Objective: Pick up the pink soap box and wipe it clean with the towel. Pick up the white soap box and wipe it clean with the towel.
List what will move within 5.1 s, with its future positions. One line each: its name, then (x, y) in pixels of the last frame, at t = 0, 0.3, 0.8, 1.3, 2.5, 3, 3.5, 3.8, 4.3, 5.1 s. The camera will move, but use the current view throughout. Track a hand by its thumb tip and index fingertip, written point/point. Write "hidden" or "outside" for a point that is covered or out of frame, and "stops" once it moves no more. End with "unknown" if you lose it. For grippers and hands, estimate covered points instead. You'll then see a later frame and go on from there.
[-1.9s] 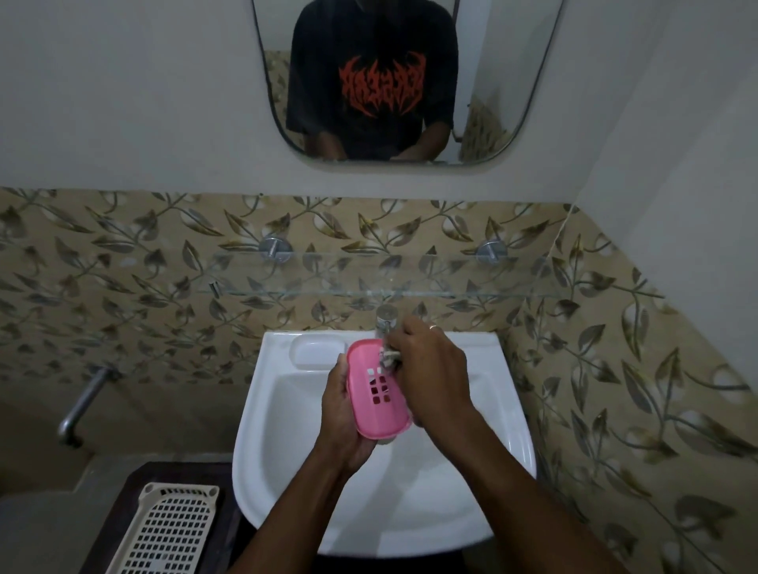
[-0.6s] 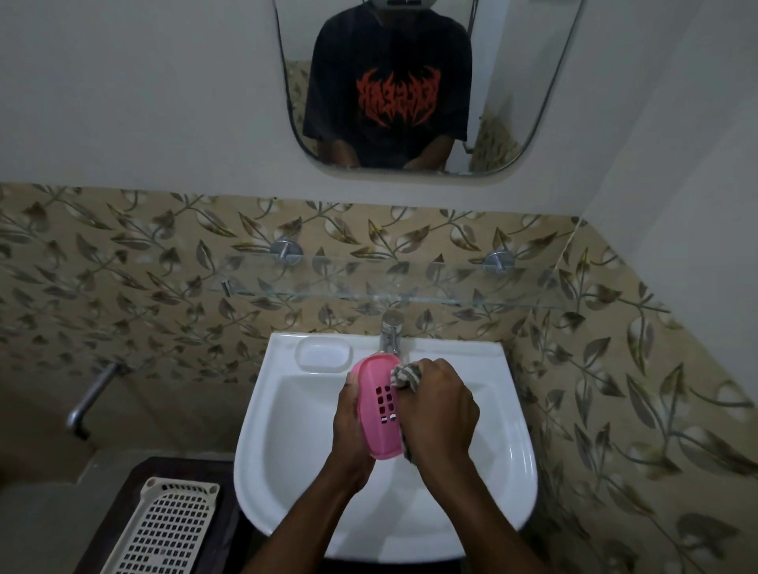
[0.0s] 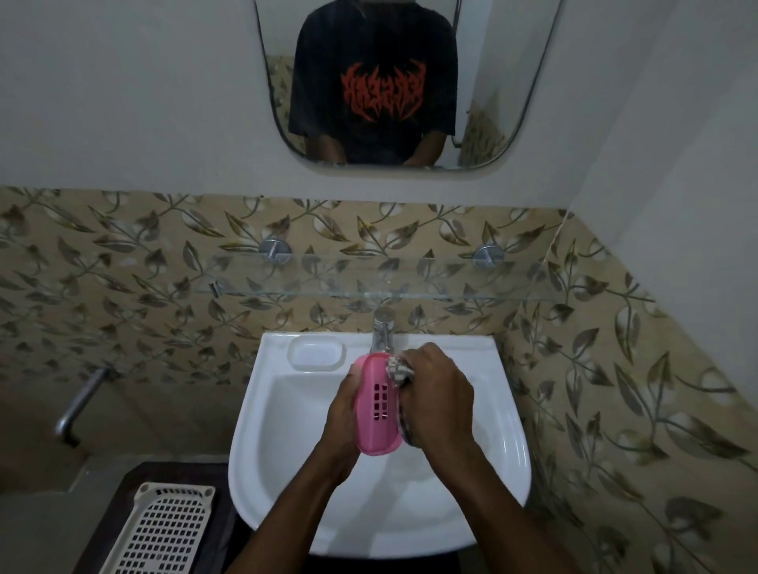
pink slotted soap box base: (378, 404) (368, 402) (418, 389) (457, 365) (455, 358) stops
white patterned soap box lid: (316, 353) (316, 353) (316, 353) (316, 353) (316, 353) (316, 353) (317, 354) (324, 378) (335, 380) (350, 321)
green checkered towel: (400, 373) (414, 461) (434, 472) (478, 413) (472, 439) (448, 455) (422, 473) (429, 461) (441, 459) (448, 464)
left hand: (355, 371)/(383, 372) (339, 372)/(384, 377) (387, 358)/(405, 369) (429, 370)/(430, 371) (370, 378)/(374, 379) (284, 346)/(284, 367) (288, 364)/(291, 375) (291, 380)/(293, 390) (298, 376)/(292, 395) (301, 323)/(306, 329)
right hand: (397, 369)/(399, 365) (400, 407)/(403, 415) (433, 427)/(446, 395) (488, 369)/(490, 367) (470, 392)/(458, 409) unknown

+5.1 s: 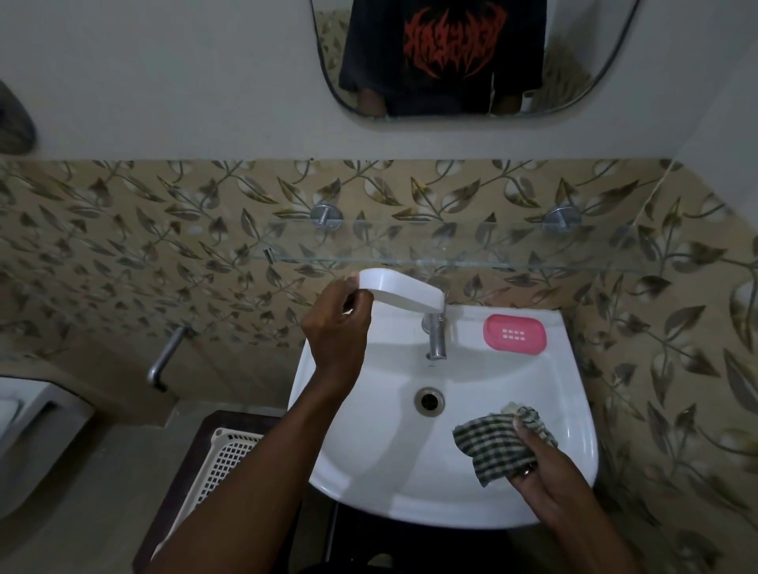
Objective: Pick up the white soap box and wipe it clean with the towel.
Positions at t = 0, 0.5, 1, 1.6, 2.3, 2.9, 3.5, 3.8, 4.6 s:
white patterned soap box lid: (400, 290) (402, 362) (401, 373) (390, 373) (399, 388) (393, 382) (398, 388) (398, 397) (405, 386)
green checkered towel: (502, 444) (483, 444) (448, 441) (434, 410) (444, 388) (412, 419) (444, 388) (410, 380) (428, 418)
left hand: (350, 291)/(355, 297) (362, 349)/(362, 359) (378, 331)/(389, 340) (364, 339)/(406, 345) (373, 356)/(407, 359) (373, 354)/(416, 367) (370, 358)/(399, 355) (392, 360)/(426, 365) (378, 349)/(411, 349)
right hand: (512, 424)/(502, 416) (471, 411)/(478, 394) (427, 393)/(427, 404) (428, 357)/(422, 370) (449, 402)/(460, 374) (400, 411)/(422, 390) (446, 365)/(459, 356) (403, 367)/(406, 356) (415, 389)/(416, 390)

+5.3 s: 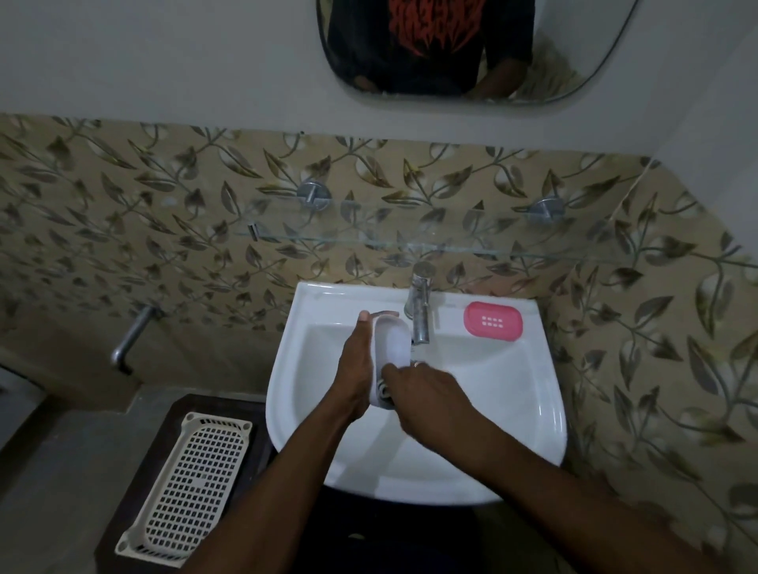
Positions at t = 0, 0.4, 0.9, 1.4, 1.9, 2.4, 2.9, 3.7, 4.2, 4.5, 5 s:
white patterned soap box lid: (390, 353) (387, 347) (386, 343) (387, 327) (391, 332) (388, 339) (393, 346) (390, 299) (376, 305) (365, 324) (365, 316)
green checkered towel: (386, 391) (401, 406) (411, 366) (394, 377) (418, 353) (436, 360) (455, 350) (389, 327) (381, 346) (404, 357) (394, 357)
left hand: (364, 311)/(394, 321) (370, 318)/(396, 316) (383, 321)/(396, 301) (364, 291)/(403, 309) (397, 318)/(411, 324) (396, 314)/(387, 322) (376, 309)/(398, 320) (365, 298)/(400, 302) (344, 297)/(384, 304) (331, 301)/(368, 301) (332, 312)/(365, 307)
right hand: (405, 394)/(390, 377) (387, 371)/(376, 378) (393, 316)/(384, 328) (411, 372)/(386, 366) (403, 316)/(398, 319) (416, 324)/(416, 329) (438, 315)/(443, 322) (383, 347)/(372, 300) (386, 356)/(366, 316) (412, 366)/(395, 317) (410, 361)/(403, 307)

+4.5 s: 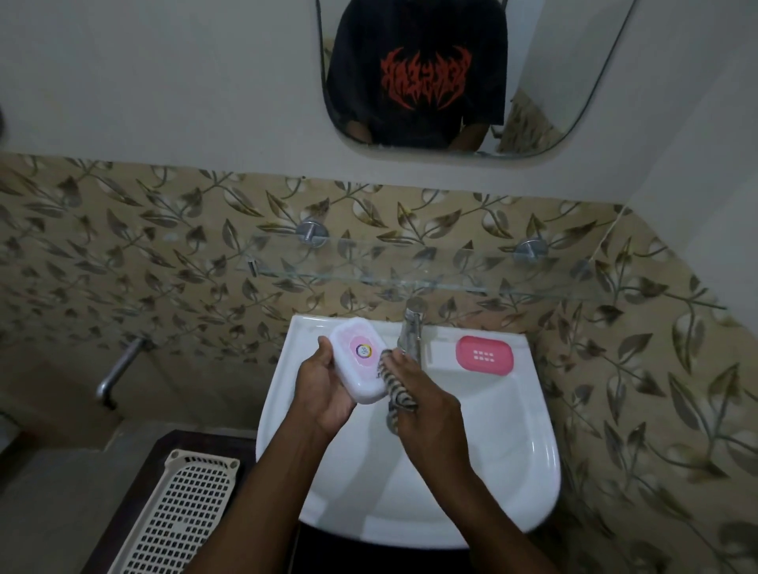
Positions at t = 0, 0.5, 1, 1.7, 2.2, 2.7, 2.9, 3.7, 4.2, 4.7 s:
white patterned soap box lid: (360, 359) (359, 351) (371, 355) (383, 363) (404, 385) (410, 369) (398, 375) (388, 357) (385, 360) (372, 358)
green checkered towel: (398, 393) (388, 392) (409, 368) (415, 349) (440, 354) (440, 393) (423, 374) (407, 414) (417, 402) (402, 402)
left hand: (327, 337)/(363, 336) (328, 347)/(360, 342) (363, 341)/(373, 334) (392, 355)/(403, 339) (422, 382)/(412, 358) (423, 376)/(415, 360) (429, 381)/(422, 359) (374, 332)/(397, 338) (355, 338)/(384, 338) (342, 343)/(363, 334)
right hand: (406, 402)/(390, 353) (404, 397)/(398, 343) (405, 356)/(420, 320) (404, 352)/(405, 311) (432, 354)/(431, 320) (444, 359)/(446, 331) (427, 379)/(410, 336) (424, 415)/(385, 393) (439, 403)/(406, 385) (419, 372)/(422, 347)

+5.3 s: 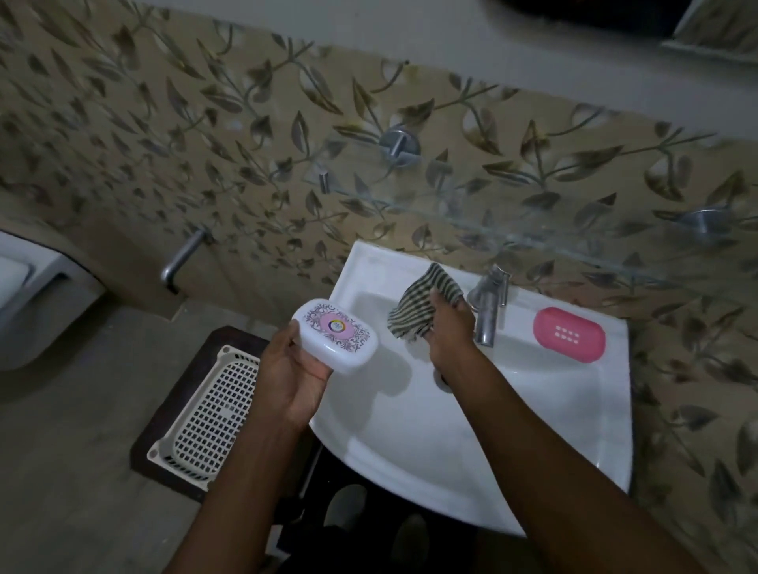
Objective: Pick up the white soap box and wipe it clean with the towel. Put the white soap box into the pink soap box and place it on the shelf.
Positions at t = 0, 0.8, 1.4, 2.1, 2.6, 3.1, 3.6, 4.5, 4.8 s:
pink slotted soap box base: (568, 335) (568, 335) (568, 335) (574, 335) (573, 348) (527, 365) (452, 339) (447, 329) (465, 329)
white patterned soap box lid: (335, 335) (336, 336) (516, 359) (651, 425) (655, 383) (592, 388) (496, 331) (469, 311) (484, 310)
green checkered towel: (422, 303) (407, 277) (425, 284) stops
left hand: (305, 321)/(328, 307) (309, 320)/(330, 309) (506, 324)/(517, 331) (563, 363)/(563, 310) (563, 377)/(566, 314) (544, 385)/(513, 318) (460, 339)/(439, 299) (453, 323)/(429, 273) (475, 328)/(446, 272)
right hand: (431, 290)/(436, 289) (381, 289)/(395, 278) (490, 372)/(523, 335) (646, 423)/(642, 406) (656, 375)/(642, 370) (583, 384)/(581, 378) (488, 355)/(503, 297) (462, 340)/(474, 273) (487, 346)/(488, 264)

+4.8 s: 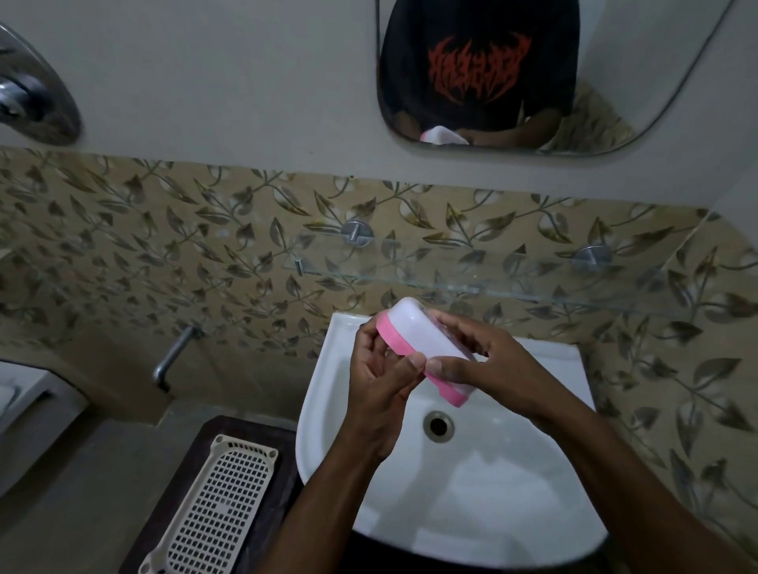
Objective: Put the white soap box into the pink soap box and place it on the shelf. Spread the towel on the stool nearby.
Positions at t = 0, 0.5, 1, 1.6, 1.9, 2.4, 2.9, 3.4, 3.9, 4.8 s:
pink slotted soap box base: (419, 359) (435, 318) (489, 291) (484, 273) (482, 280) stops
white patterned soap box lid: (430, 341) (443, 300) (493, 266) (487, 247) (484, 253) stops
green checkered towel: (397, 339) (397, 339) (397, 339) (397, 339) (397, 339) (397, 339) (397, 339) (387, 336) (385, 334) (305, 422)
left hand: (422, 353)/(400, 319) (432, 309)/(398, 285) (468, 281)/(447, 259) (470, 269)/(459, 246) (468, 277)/(454, 252) (424, 286)/(414, 311) (364, 346)/(364, 364) (378, 341)/(369, 339) (362, 322)/(375, 335) (237, 437)/(261, 429)
right hand: (430, 363)/(425, 306) (460, 348)/(477, 286) (516, 310)/(545, 255) (512, 282)/(520, 235) (512, 286)/(514, 242) (518, 276)/(531, 251) (411, 341)/(408, 337) (397, 336)/(419, 339) (379, 339)/(389, 333) (342, 366)/(327, 377)

